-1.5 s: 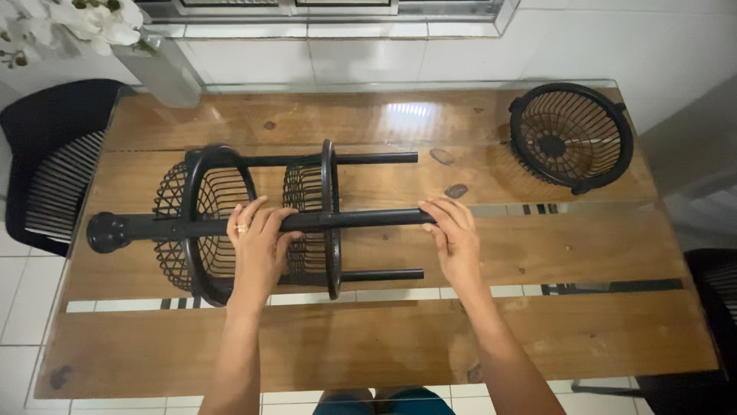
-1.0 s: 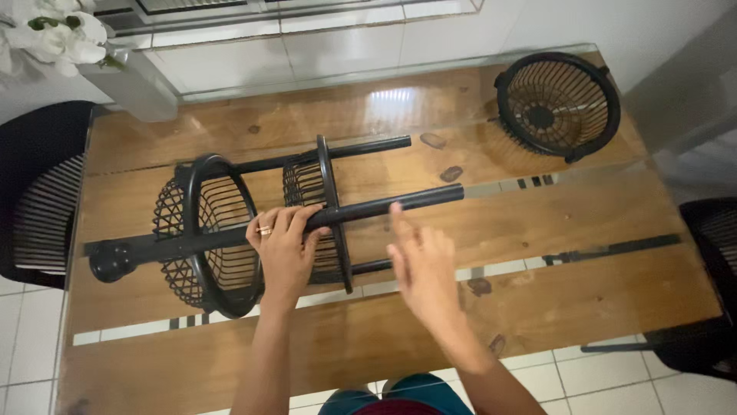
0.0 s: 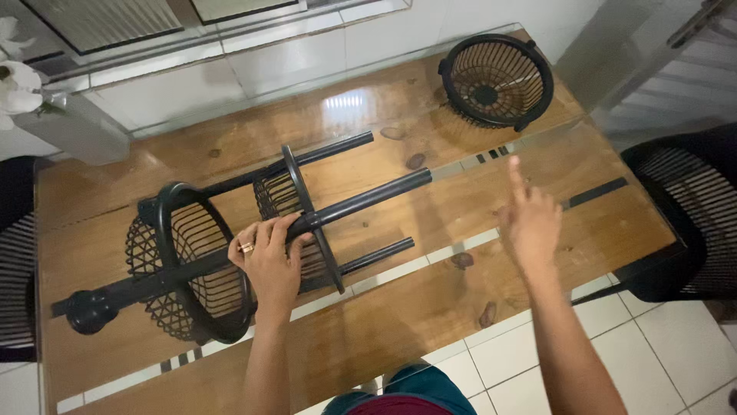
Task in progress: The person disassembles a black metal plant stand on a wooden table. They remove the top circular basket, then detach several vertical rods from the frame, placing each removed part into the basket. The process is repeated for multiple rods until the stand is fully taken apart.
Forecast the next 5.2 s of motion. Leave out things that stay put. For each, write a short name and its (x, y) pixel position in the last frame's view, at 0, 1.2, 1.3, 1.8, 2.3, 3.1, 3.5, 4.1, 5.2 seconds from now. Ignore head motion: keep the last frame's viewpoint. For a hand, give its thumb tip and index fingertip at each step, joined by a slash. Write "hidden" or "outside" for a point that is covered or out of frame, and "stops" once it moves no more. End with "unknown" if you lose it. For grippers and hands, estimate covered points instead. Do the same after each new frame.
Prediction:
black tiered basket stand: (213, 256) (230, 252) (230, 253) (232, 253) (229, 251) (229, 239) (232, 237) (240, 240) (189, 245)
black tube rod: (374, 196) (378, 196) (376, 197) (379, 194) (383, 199) (386, 200) (383, 205) (389, 197) (400, 209)
left hand: (310, 232)/(296, 216) (333, 234)/(300, 218) (332, 233)/(301, 218) (332, 230)/(302, 219) (332, 230)/(305, 217) (328, 226)/(309, 215) (329, 224)/(306, 215) (335, 224)/(316, 217) (335, 227)/(321, 200)
right hand: (504, 205)/(511, 159) (392, 200)/(393, 182) (387, 194)/(394, 182) (391, 198)/(394, 185) (386, 207)/(381, 196) (383, 209)/(387, 198) (382, 209)/(384, 201) (396, 201)/(397, 197) (404, 218)/(408, 201)

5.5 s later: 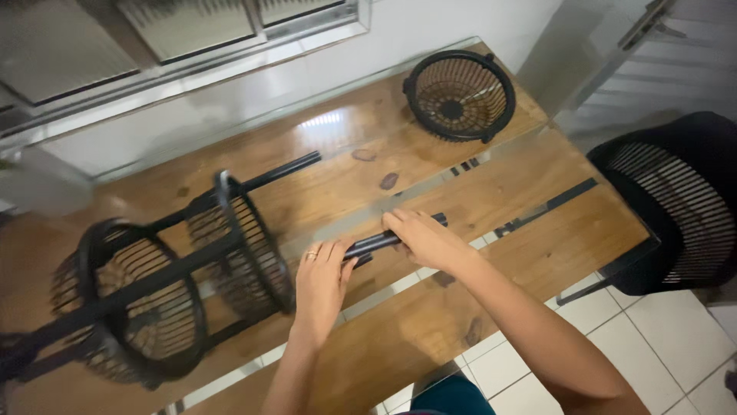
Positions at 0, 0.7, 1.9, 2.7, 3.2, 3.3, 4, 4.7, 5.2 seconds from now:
black tiered basket stand: (161, 288) (161, 288) (161, 288) (161, 288) (145, 304) (143, 308) (161, 334) (188, 317) (183, 327)
black tube rod: (389, 237) (492, 130) (461, 140) (463, 131) stops
left hand: (355, 264)/(350, 242) (471, 150)/(468, 137) (447, 145)/(446, 147) (418, 187)/(407, 172) (218, 210)/(178, 202) (218, 220)/(178, 211) (261, 299)/(233, 290) (235, 338)/(224, 319) (217, 266)/(204, 258)
right hand: (403, 245)/(392, 231) (508, 133)/(500, 120) (476, 141)/(466, 132) (452, 160)/(442, 141) (324, 238)/(314, 224) (306, 248)/(297, 235) (241, 284)/(235, 274) (303, 351)/(291, 333) (325, 371)/(315, 345)

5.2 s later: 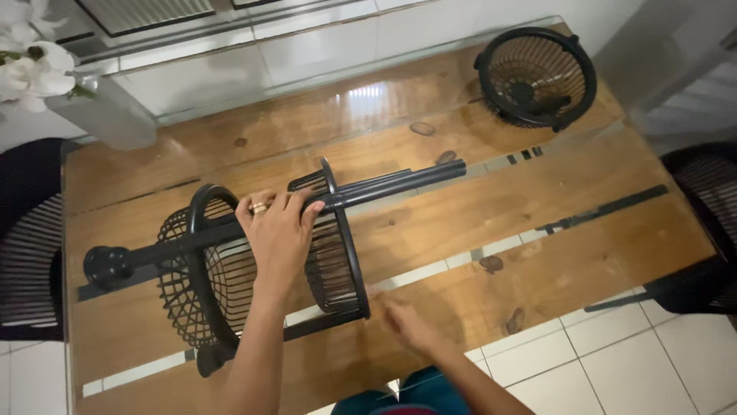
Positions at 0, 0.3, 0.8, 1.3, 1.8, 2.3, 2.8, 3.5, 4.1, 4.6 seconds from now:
black tiered basket stand: (248, 263) (247, 263) (244, 262) (244, 265) (249, 267) (252, 274) (257, 276) (262, 268) (257, 271) (252, 256)
black tube rod: (402, 184) (402, 184) (402, 184) (402, 184) (403, 189) (402, 192) (402, 191) (410, 196) (413, 192) (432, 181)
left hand: (323, 202)/(308, 193) (327, 208)/(312, 201) (326, 206)/(310, 199) (330, 206)/(311, 199) (331, 209)/(314, 201) (353, 229)/(319, 204) (355, 229)/(323, 203) (362, 227)/(329, 203) stops
right hand: (385, 321)/(376, 296) (375, 264)/(367, 219) (434, 243)/(422, 198) (562, 206)/(589, 150) (415, 199)/(412, 159) (401, 195)/(413, 178) (421, 190)/(412, 177) (425, 195)/(422, 178) (426, 195)/(426, 182) (445, 190)/(450, 173)

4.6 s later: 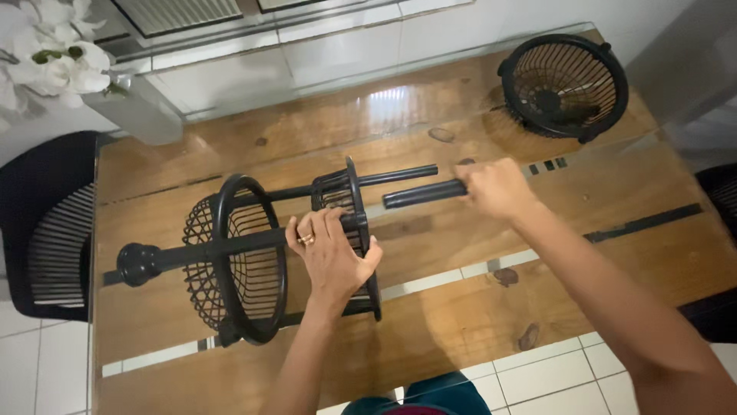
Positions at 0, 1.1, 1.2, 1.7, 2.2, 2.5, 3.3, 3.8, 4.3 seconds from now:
black tiered basket stand: (267, 256) (257, 245) (282, 252) (282, 252) (282, 252) (282, 252) (282, 252) (235, 247) (250, 257)
black tube rod: (447, 189) (486, 220) (505, 212) (584, 151) (561, 115) (547, 125) (562, 117) stops
left hand: (373, 238)/(342, 210) (396, 217)/(364, 190) (443, 214)/(422, 189) (564, 166)/(558, 152) (548, 122)/(545, 110) (533, 128)/(534, 118) (527, 122)/(522, 113) (336, 119)/(317, 127) (345, 188)/(323, 184)
right hand: (460, 199)/(465, 182) (498, 233)/(505, 216) (520, 223)/(523, 204) (605, 156)/(594, 136) (579, 116)/(572, 104) (564, 121)/(555, 111) (570, 124)/(563, 110) (519, 188)/(511, 169) (384, 199)/(366, 198)

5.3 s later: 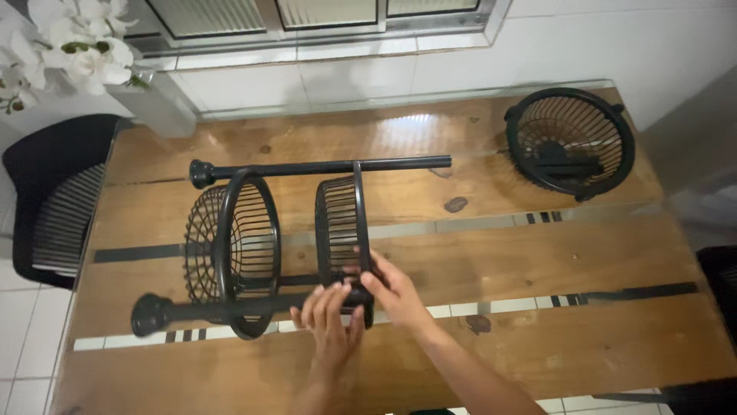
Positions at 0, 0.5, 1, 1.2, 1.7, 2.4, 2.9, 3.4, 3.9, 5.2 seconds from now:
black tiered basket stand: (263, 251) (282, 259) (268, 270) (261, 273) (261, 272) (262, 274) (266, 279) (273, 287) (288, 286) (251, 252)
black tube rod: (405, 163) (405, 163) (405, 163) (405, 163) (405, 163) (405, 163) (412, 246) (418, 243) (433, 240) (505, 255)
left hand: (360, 306)/(346, 288) (343, 342)/(338, 322) (349, 228)/(348, 206) (348, 233)/(346, 218) (347, 233)/(343, 221) (349, 233)/(344, 222) (385, 266)/(344, 234) (371, 267)/(347, 237) (389, 270)/(366, 236) (349, 261)/(330, 237)
right hand: (366, 277)/(359, 250) (381, 339)/(374, 314) (377, 358)/(371, 339) (395, 329)/(392, 295) (386, 284)/(372, 232) (521, 276)/(536, 222) (406, 244)/(404, 214) (408, 233)/(412, 227) (426, 237)/(429, 228) (502, 249)/(497, 234)

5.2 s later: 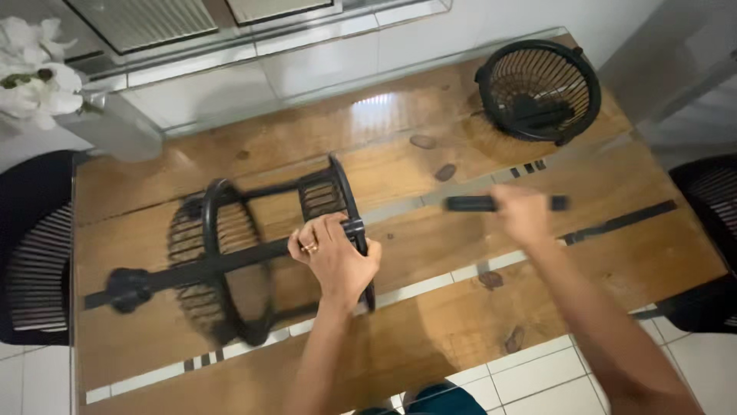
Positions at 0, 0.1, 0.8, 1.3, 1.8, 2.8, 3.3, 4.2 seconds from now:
black tiered basket stand: (256, 256) (265, 240) (265, 247) (279, 267) stops
black tube rod: (507, 204) (488, 205) (467, 215) (477, 206) (523, 154) (509, 134) (529, 121) (529, 121)
left hand: (364, 237)/(342, 217) (370, 237)/(349, 217) (379, 234)/(352, 212) (448, 223)/(443, 200) (521, 154)/(515, 147) (504, 127)/(500, 123) (550, 123)/(536, 98) (365, 275)/(337, 240)
right hand: (499, 203)/(492, 190) (471, 215)/(470, 199) (444, 225)/(442, 198) (474, 221)/(462, 203) (569, 146)/(560, 128) (546, 115)/(530, 106) (552, 122)/(545, 89) (393, 295)/(379, 243)

